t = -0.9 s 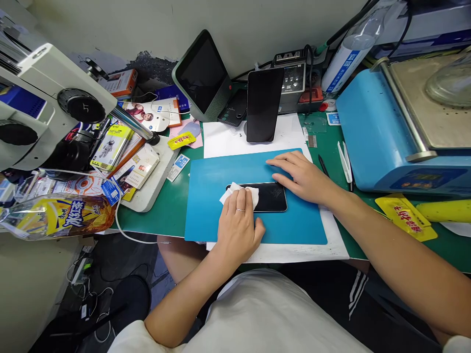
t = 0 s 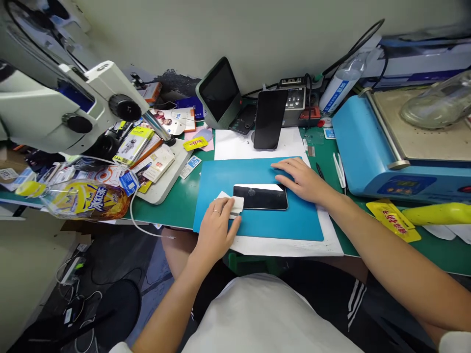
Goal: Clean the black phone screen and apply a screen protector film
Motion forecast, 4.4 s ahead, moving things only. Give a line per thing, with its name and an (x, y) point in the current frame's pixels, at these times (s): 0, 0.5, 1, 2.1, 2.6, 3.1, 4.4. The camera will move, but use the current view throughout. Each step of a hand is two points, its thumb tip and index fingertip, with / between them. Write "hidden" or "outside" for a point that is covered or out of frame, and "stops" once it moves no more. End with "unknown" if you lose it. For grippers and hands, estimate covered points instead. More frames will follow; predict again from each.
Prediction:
white cleaning wipe: (231, 204) (221, 207) (222, 209) (224, 208) (224, 208) hidden (218, 213)
clear screen protector film: hidden hidden hidden (258, 194) (257, 195) (257, 195) (261, 176)
left hand: (238, 215)/(238, 200) (224, 205)/(226, 204) (237, 207)/(234, 192) (237, 209)/(236, 196) (238, 209)/(236, 195) (240, 207)/(236, 185) (240, 186)/(238, 191)
right hand: (277, 176)/(269, 166) (237, 192)/(233, 188) (234, 185)/(233, 190) (229, 186)/(232, 191) (226, 187)/(232, 189) (226, 188)/(232, 187) (248, 169)/(241, 173)

